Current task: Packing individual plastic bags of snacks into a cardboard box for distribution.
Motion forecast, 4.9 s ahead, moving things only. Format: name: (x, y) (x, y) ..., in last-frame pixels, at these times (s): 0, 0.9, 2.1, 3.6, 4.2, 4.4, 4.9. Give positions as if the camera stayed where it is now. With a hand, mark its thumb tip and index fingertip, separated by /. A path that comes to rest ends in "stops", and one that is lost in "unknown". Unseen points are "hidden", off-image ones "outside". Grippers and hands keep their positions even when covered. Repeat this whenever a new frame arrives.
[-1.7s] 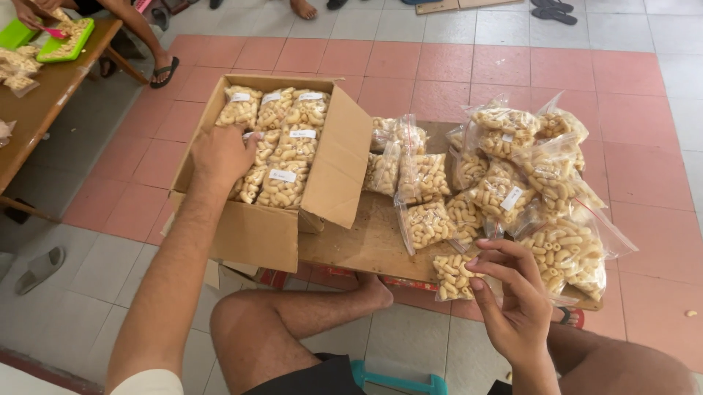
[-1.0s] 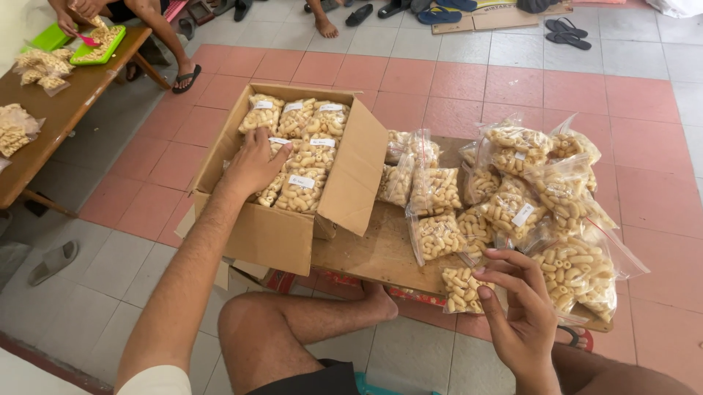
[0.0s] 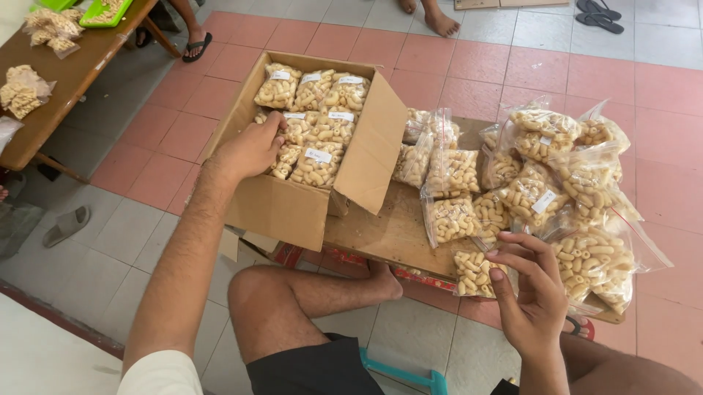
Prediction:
labeled zip bag of snacks: (453, 172) (453, 172) (453, 167) (463, 272) (468, 279) stops
left hand: (277, 139)/(283, 134) (290, 167)/(263, 158) (351, 190)/(354, 165) (450, 285)/(445, 268) (454, 278)/(447, 271) (448, 274)/(446, 274) (444, 269)/(436, 273)
right hand: (497, 270)/(491, 258) (497, 268)/(490, 257) (427, 197)/(436, 184) (483, 288)/(474, 251) (477, 273)/(460, 276) stops

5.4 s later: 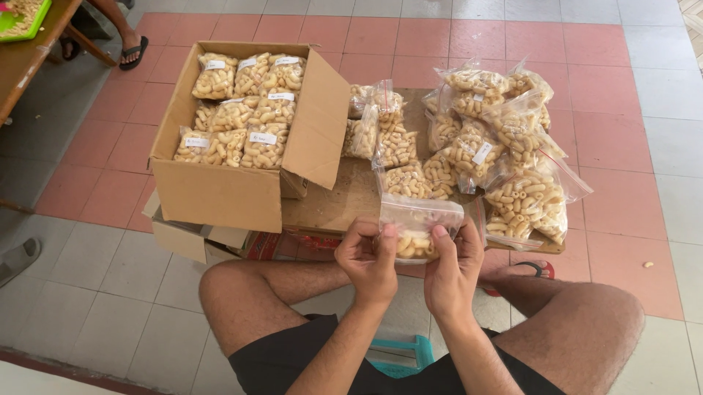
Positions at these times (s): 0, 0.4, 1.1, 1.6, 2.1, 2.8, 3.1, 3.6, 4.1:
labeled zip bag of snacks: (417, 232) (411, 237) (401, 238) (366, 221) (185, 100) (207, 101) (213, 108) (210, 106) (193, 109)
left hand: (392, 223)/(388, 241) (386, 222)/(385, 245) (391, 248)/(371, 206) (353, 236)/(342, 203) (170, 98)/(159, 78) (194, 101)/(187, 80) (227, 110)/(195, 118) (212, 107)/(196, 97) (244, 129)/(253, 111)
right hand: (442, 224)/(439, 224) (440, 234)/(415, 240) (400, 264)/(416, 224) (389, 239)/(401, 206) (404, 219)/(408, 198) (391, 222)/(389, 206) (390, 224)/(387, 208) (392, 224)/(386, 208) (400, 222)/(395, 207)

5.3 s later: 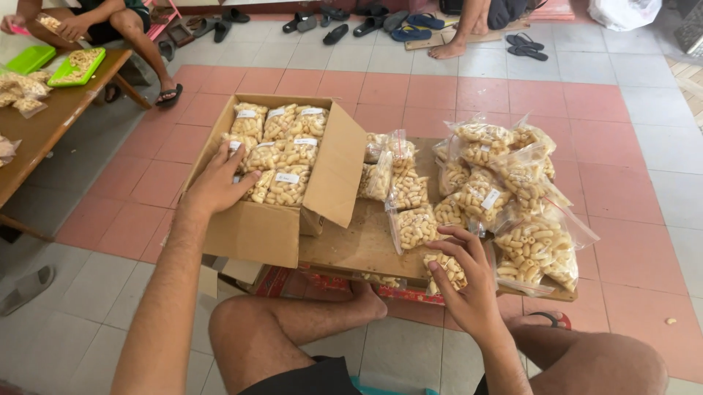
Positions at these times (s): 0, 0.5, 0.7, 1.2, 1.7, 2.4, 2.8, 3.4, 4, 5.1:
labeled zip bag of snacks: (415, 227) (415, 227) (415, 227) (412, 223) (430, 243) (424, 267) (427, 260) (427, 261) (421, 261) (427, 265)
left hand: (259, 172)/(242, 145) (293, 185)/(284, 152) (308, 201)/(305, 157) (311, 205)/(310, 167) (312, 201)/(308, 167) (418, 262)/(413, 260) (418, 266)/(404, 246) (406, 260)/(406, 256) (394, 257)/(399, 263) (411, 263)/(413, 262)
right hand: (432, 259)/(425, 245) (438, 259)/(433, 245) (436, 253)/(431, 238) (390, 260)/(401, 240) (447, 241)/(445, 239) (460, 257)/(455, 254) (437, 256)/(431, 258) (429, 262)/(422, 252) (440, 265)/(430, 248) (439, 265)/(430, 261)

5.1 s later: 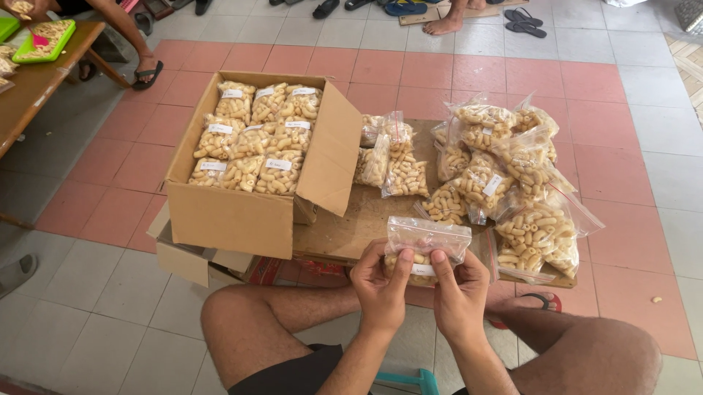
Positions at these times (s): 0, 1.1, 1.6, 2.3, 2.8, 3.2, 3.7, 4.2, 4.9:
labeled zip bag of snacks: (425, 252) (419, 256) (414, 252) (418, 249) (412, 258) (409, 266) (410, 278) (426, 261) (424, 247)
left hand: (408, 251)/(410, 251) (399, 252)/(398, 269) (393, 247)/(397, 254) (395, 251)/(393, 263) (390, 248)/(387, 262) (389, 246)/(387, 255) (390, 246)/(394, 227) (410, 266)/(411, 230) (417, 278)/(401, 215)
right hand: (437, 252)/(428, 248) (435, 253)/(425, 252) (414, 270)/(407, 247) (416, 269)/(414, 239) (394, 299)/(406, 247) (395, 290)/(406, 248) (394, 302)/(413, 252) (412, 285)/(441, 233) (413, 266)/(447, 220)

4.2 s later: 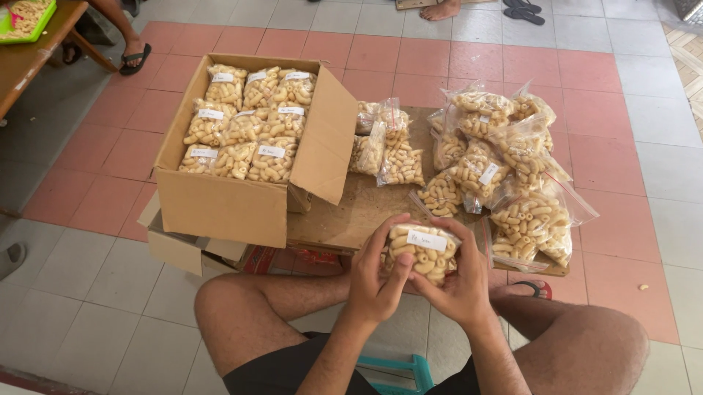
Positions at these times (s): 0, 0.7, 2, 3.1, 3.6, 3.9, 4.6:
labeled zip bag of snacks: (422, 250) (420, 235) (204, 149) (188, 148) (196, 150) (196, 150) hidden
left hand: (407, 254)/(408, 219) (413, 267)/(397, 203) (190, 164)/(180, 150) (256, 150)/(244, 120) (129, 172)/(103, 162) (175, 211)/(177, 210) (270, 197)/(254, 156)
right hand: (408, 273)/(438, 222) (409, 255)/(444, 209) (412, 239)/(406, 221) (439, 235)/(435, 216) (379, 261)/(369, 247) (342, 267)/(332, 246) (339, 181)/(375, 151)

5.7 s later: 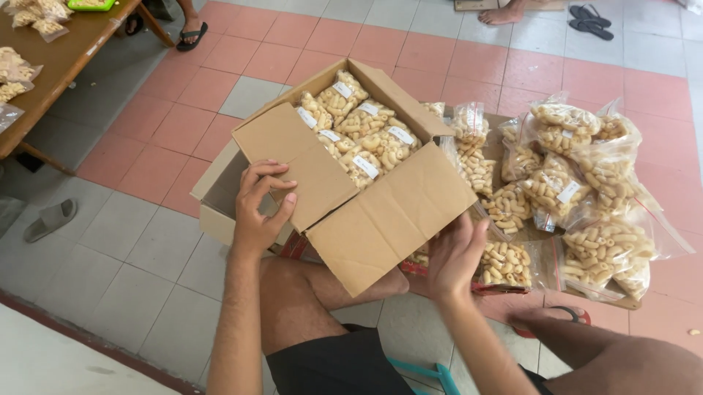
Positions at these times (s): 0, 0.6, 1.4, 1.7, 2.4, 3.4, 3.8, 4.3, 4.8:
cardboard box: (346, 170) (338, 162) (332, 161) (332, 160) (332, 152) (329, 168) (333, 177) (338, 162) (340, 153)
left hand: (295, 191)/(295, 186) (293, 193)/(294, 188) (341, 242)/(321, 211) (324, 227)/(316, 222) (263, 174)/(250, 172) (264, 201)/(262, 186) (303, 249)/(295, 228) (302, 219)/(297, 202) (353, 217)/(347, 194)
right hand: (489, 226)/(451, 190) (468, 126)/(463, 121) (417, 170)/(390, 158) (520, 117)/(442, 114) (350, 178)/(351, 141) (361, 170)/(349, 159) (304, 274)/(332, 172) (311, 252)/(321, 168) (339, 217)/(326, 170)

